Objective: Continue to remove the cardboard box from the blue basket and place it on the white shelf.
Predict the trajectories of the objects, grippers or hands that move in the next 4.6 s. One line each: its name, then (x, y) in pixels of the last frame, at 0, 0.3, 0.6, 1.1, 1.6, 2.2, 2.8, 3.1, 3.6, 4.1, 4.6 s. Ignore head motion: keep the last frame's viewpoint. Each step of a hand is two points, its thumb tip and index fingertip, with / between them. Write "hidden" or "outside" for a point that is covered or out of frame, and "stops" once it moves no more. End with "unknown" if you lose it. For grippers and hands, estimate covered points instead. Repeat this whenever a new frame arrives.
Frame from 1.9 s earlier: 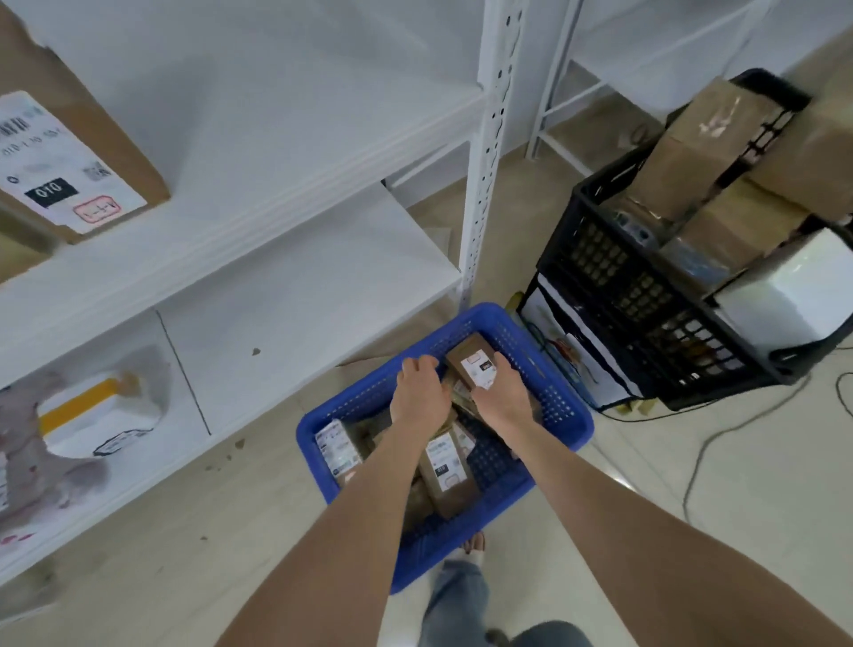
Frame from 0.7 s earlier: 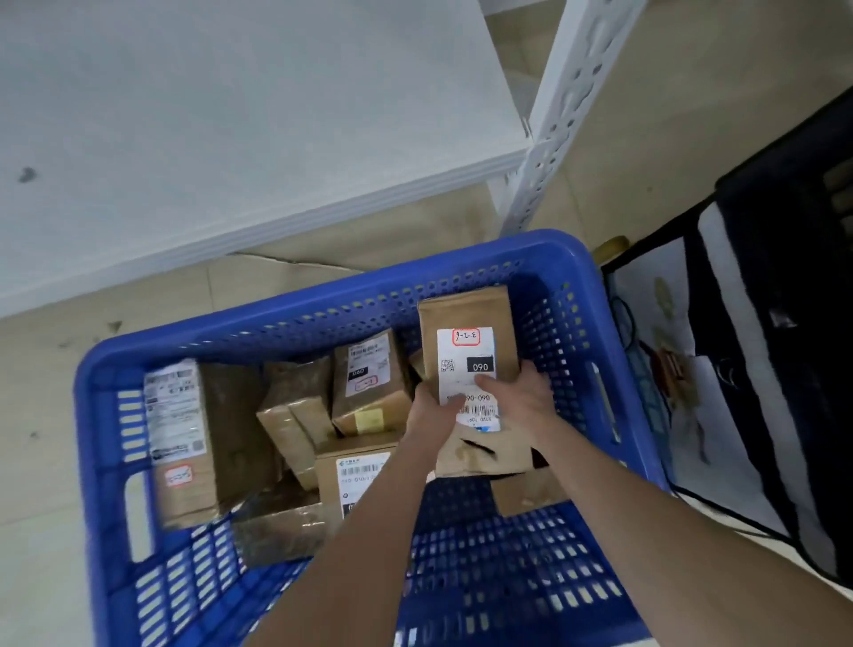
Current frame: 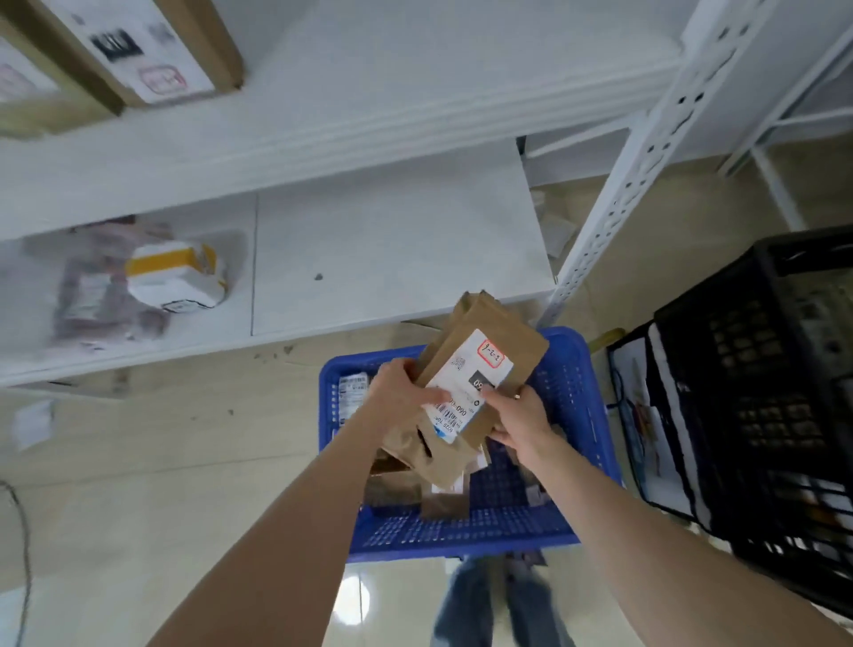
tall cardboard box with torn slit: (465, 384) (432, 418) (406, 418) (249, 354) outside outside hidden hidden hidden hidden hidden
left hand: (450, 400)/(423, 370) (417, 422)/(416, 348) (368, 366)/(342, 244) (161, 420)/(202, 411) outside outside unknown
right hand: (479, 387)/(494, 383) (438, 409)/(474, 306) (402, 426)/(437, 363) (265, 405)/(302, 351) outside outside unknown

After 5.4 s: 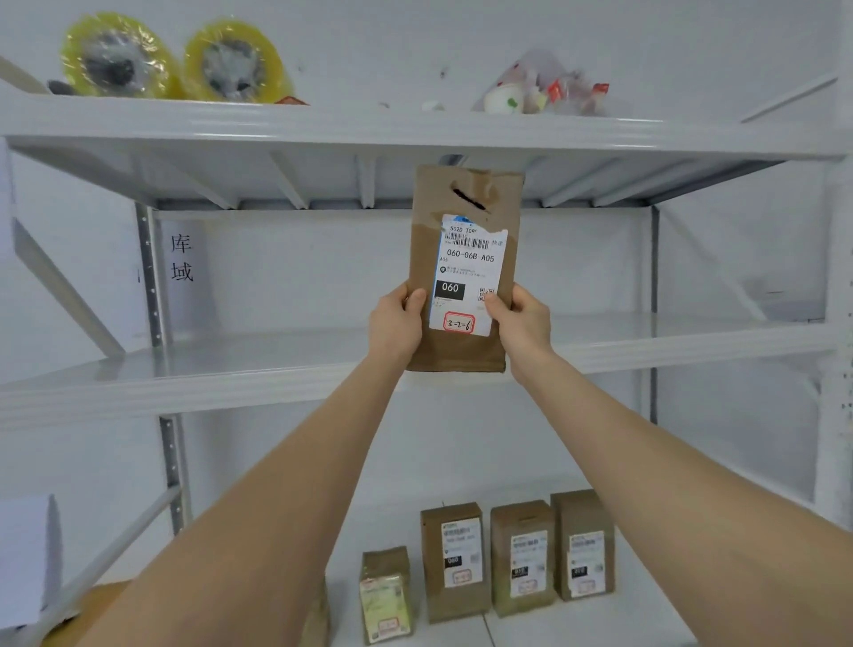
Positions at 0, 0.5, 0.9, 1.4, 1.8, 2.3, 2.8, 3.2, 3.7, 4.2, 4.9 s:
tall cardboard box with torn slit: (464, 269) (537, 259) (567, 263) (584, 272) (576, 274) (564, 275) (559, 275) (560, 273) (576, 305) stops
left hand: (416, 288)/(429, 296) (500, 279)/(506, 283) (533, 282)/(522, 275) (562, 308)/(551, 290) (554, 314)/(541, 300) (541, 314)/(531, 301) (538, 314)/(525, 300) (536, 313)/(527, 302) (534, 311)/(511, 293) (613, 378)/(598, 355) outside
right hand: (486, 296)/(482, 288) (575, 276)/(558, 271) (604, 278)/(587, 279) (604, 308)/(591, 296) (598, 318)/(586, 305) (589, 317)/(578, 306) (585, 316)/(574, 307) (590, 317)/(575, 309) (602, 317)/(607, 290) (664, 382)/(669, 350) outside

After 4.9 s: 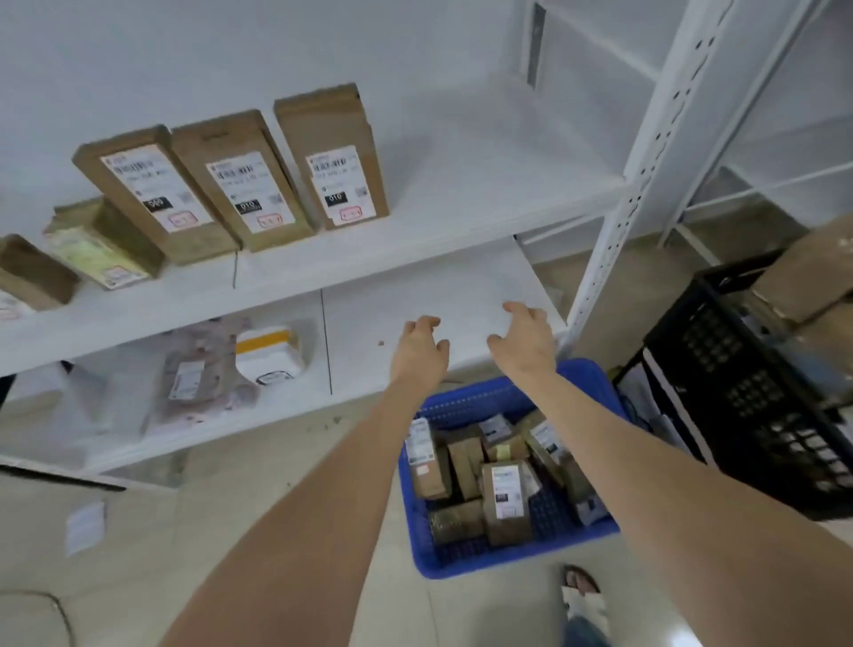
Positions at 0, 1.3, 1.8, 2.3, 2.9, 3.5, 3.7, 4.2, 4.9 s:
taped cardboard box labeled 060: (501, 438) (503, 426) (531, 364) (600, 321) (623, 266) outside outside outside outside
left hand: (442, 339)/(435, 320) (487, 429)/(478, 426) (523, 379)/(513, 374) (555, 343)/(529, 327) (499, 293)/(462, 257) (66, 243)/(97, 218) outside outside outside
right hand: (493, 336)/(505, 303) (511, 424)/(519, 435) (544, 391)/(542, 383) (593, 351)/(586, 314) (573, 306)/(567, 253) (215, 265)/(265, 216) (19, 260)/(109, 202) outside outside

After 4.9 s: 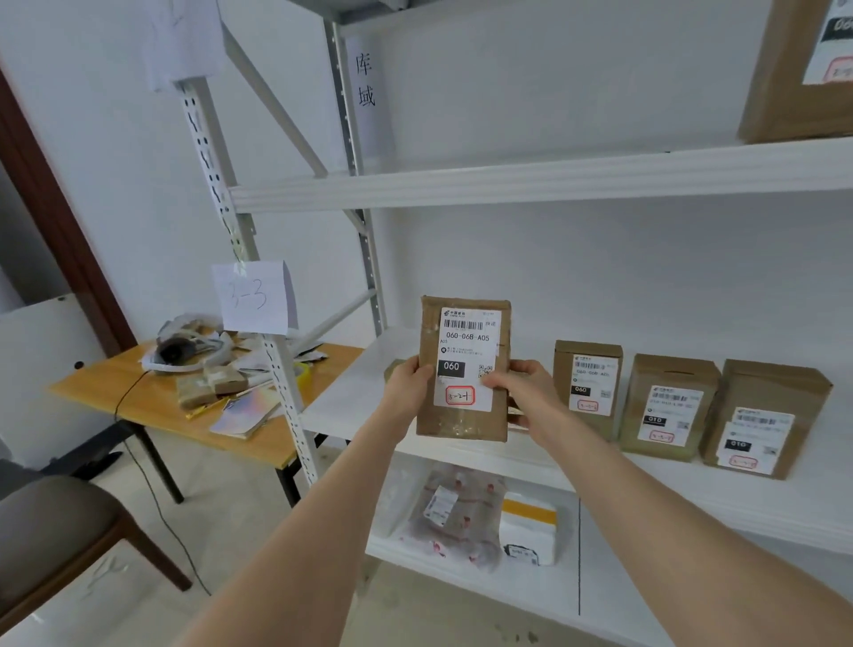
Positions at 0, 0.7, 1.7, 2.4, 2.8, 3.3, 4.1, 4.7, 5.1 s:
taped cardboard box labeled 060: (464, 368) (392, 251) (344, 116) (307, 75) (313, 103) (330, 119) (340, 122) (348, 122) (350, 122)
left hand: (427, 369)/(444, 364) (342, 238)/(357, 241) (277, 101)/(297, 106) (243, 73)/(263, 89) (256, 103)/(266, 113) (286, 133)/(292, 129) (303, 140)/(309, 136) (314, 140)/(319, 136) (318, 139)/(321, 135)
right hand: (479, 381)/(499, 366) (388, 259)/(420, 248) (326, 121)/(359, 111) (286, 73)/(313, 60) (303, 106)/(325, 89) (321, 134)/(346, 121) (332, 137)/(350, 129) (343, 138)/(358, 130) (346, 138)/(362, 130)

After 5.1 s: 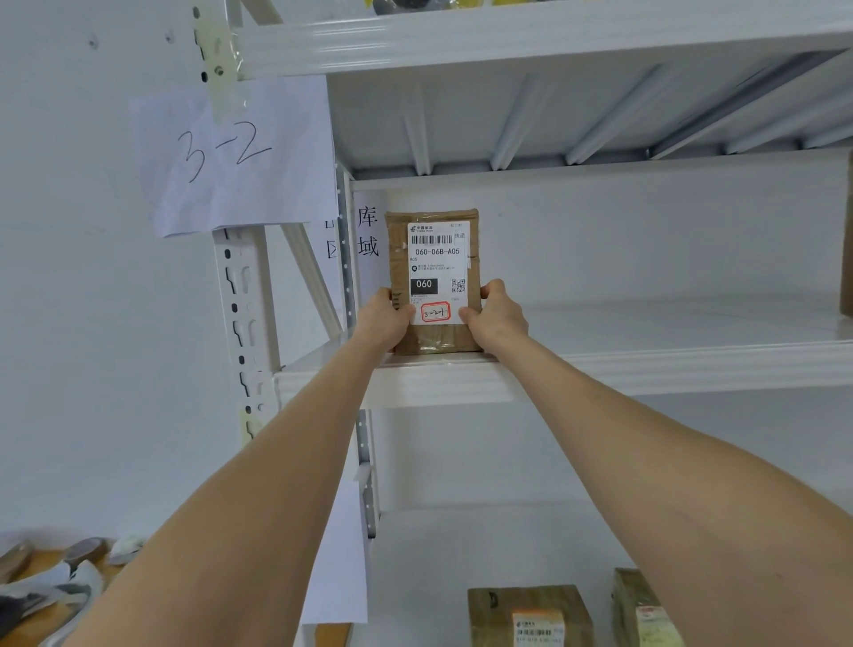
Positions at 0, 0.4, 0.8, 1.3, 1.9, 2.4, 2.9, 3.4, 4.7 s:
taped cardboard box labeled 060: (435, 282) (435, 281) (442, 313) stops
left hand: (410, 304)/(402, 297) (407, 310)/(402, 308) (443, 307)/(434, 282) (801, 528)/(798, 493) outside outside outside outside outside
right hand: (465, 305)/(480, 295) (464, 307)/(486, 293) (517, 320)/(552, 286) outside outside outside outside outside outside

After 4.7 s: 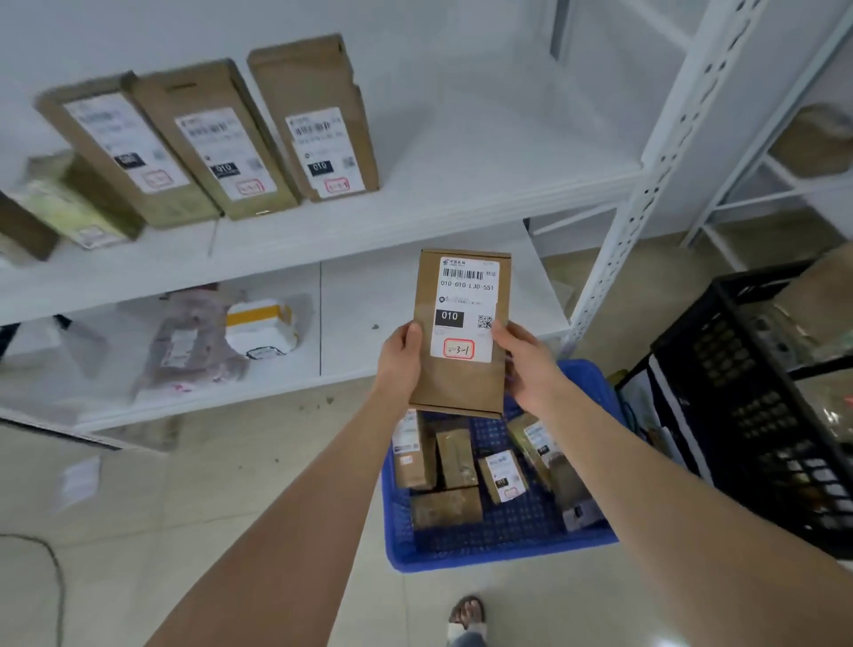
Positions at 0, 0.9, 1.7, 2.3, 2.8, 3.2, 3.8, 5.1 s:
flat cardboard box labeled 010: (461, 332) (211, 345) outside outside outside outside outside outside
left hand: (413, 323)/(426, 327) (134, 344)/(183, 342) outside outside outside outside outside outside
right hand: (490, 325)/(486, 320) (257, 324)/(278, 300) outside outside outside outside outside outside

